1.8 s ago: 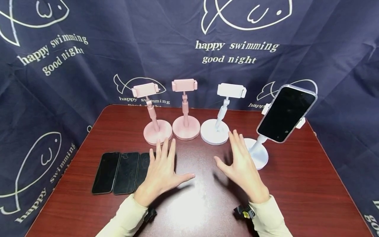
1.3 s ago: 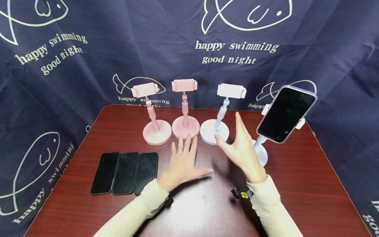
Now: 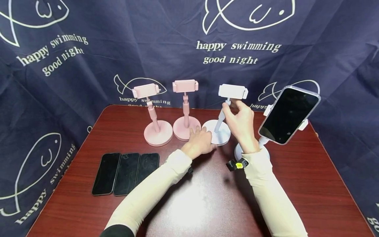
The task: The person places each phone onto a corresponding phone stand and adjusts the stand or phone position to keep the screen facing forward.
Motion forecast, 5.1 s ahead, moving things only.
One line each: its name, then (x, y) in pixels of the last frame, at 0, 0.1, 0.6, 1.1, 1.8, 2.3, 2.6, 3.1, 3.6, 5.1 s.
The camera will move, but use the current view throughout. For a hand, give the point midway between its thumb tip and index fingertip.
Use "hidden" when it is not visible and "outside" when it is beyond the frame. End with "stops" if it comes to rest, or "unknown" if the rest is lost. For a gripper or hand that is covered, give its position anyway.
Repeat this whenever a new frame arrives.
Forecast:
white phone stand: (222, 116) (223, 116) (222, 121) (220, 127) (223, 128) (224, 128) (224, 129) (228, 125) stops
left hand: (216, 142) (215, 143) (212, 146) (208, 151) (212, 152) (213, 153) (212, 154) (200, 148) (184, 148) (160, 149)
right hand: (230, 102) (230, 102) (230, 108) (228, 116) (232, 115) (235, 115) (237, 116) (238, 137) (225, 165) (174, 180)

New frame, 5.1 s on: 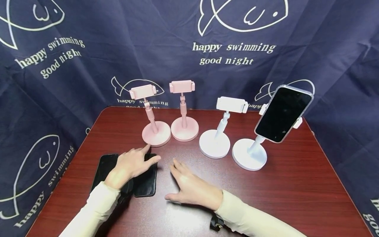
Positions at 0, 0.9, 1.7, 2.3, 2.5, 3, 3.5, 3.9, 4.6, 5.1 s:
black smartphone: (146, 179) (143, 175) (143, 177) (149, 178) (157, 179) (176, 158) (174, 147) (192, 134) (218, 121) (223, 115)
left hand: (158, 150) (150, 162) (154, 155) (159, 155) (164, 157) (182, 164) (192, 152) (203, 143) (217, 134) (218, 129)
right hand: (171, 181) (158, 189) (158, 186) (164, 175) (169, 165) (188, 146) (199, 131) (214, 123) (238, 108) (243, 101)

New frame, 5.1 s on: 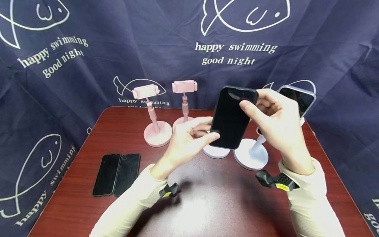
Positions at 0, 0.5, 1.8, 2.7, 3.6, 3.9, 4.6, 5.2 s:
white phone stand: (217, 151) (217, 151) (217, 151) (217, 151) (223, 130) stops
black smartphone: (233, 118) (238, 109) (237, 112) (244, 108) (240, 106) (237, 107) (233, 108) (231, 110)
left hand: (222, 129) (225, 120) (224, 109) (221, 98) (231, 102) (230, 102) (227, 103) (225, 104)
right hand: (248, 102) (249, 109) (251, 110) (256, 107) (253, 105) (250, 105) (247, 111) (247, 112)

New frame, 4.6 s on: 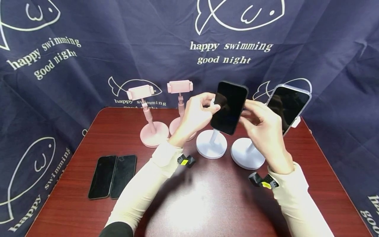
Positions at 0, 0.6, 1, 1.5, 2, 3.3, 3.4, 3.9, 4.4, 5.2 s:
left hand: (223, 103) (221, 104) (220, 104) (219, 103) (220, 103) (222, 97) (223, 97) (223, 98) (220, 103) (215, 136)
right hand: (243, 110) (243, 112) (245, 113) (247, 114) (246, 113) (245, 102) (246, 101) (247, 103) (247, 107) (230, 136)

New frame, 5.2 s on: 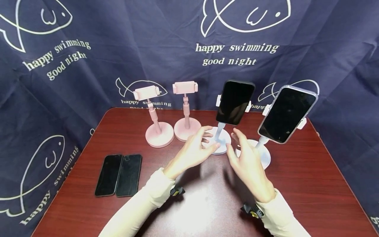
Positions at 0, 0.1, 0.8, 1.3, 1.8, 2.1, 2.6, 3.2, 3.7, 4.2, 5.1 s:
left hand: (219, 137) (218, 139) (199, 155) (195, 166) (191, 169) (190, 169) (189, 165) (189, 131) (188, 96) (187, 85) (186, 87)
right hand: (235, 137) (233, 140) (231, 155) (232, 167) (222, 173) (220, 175) (209, 166) (193, 148) (187, 141) (184, 146) (192, 146)

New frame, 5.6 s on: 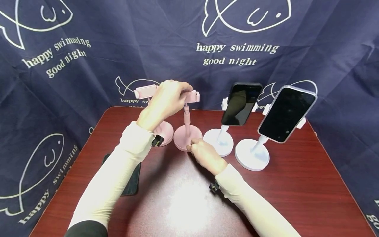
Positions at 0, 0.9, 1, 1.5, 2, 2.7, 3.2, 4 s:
left hand: (193, 92) (195, 94) (194, 94) (181, 97) (173, 126) (177, 155) (152, 151) (129, 152)
right hand: (196, 152) (192, 155) (192, 154) (191, 156) (196, 157) (197, 168) (175, 177) (141, 197)

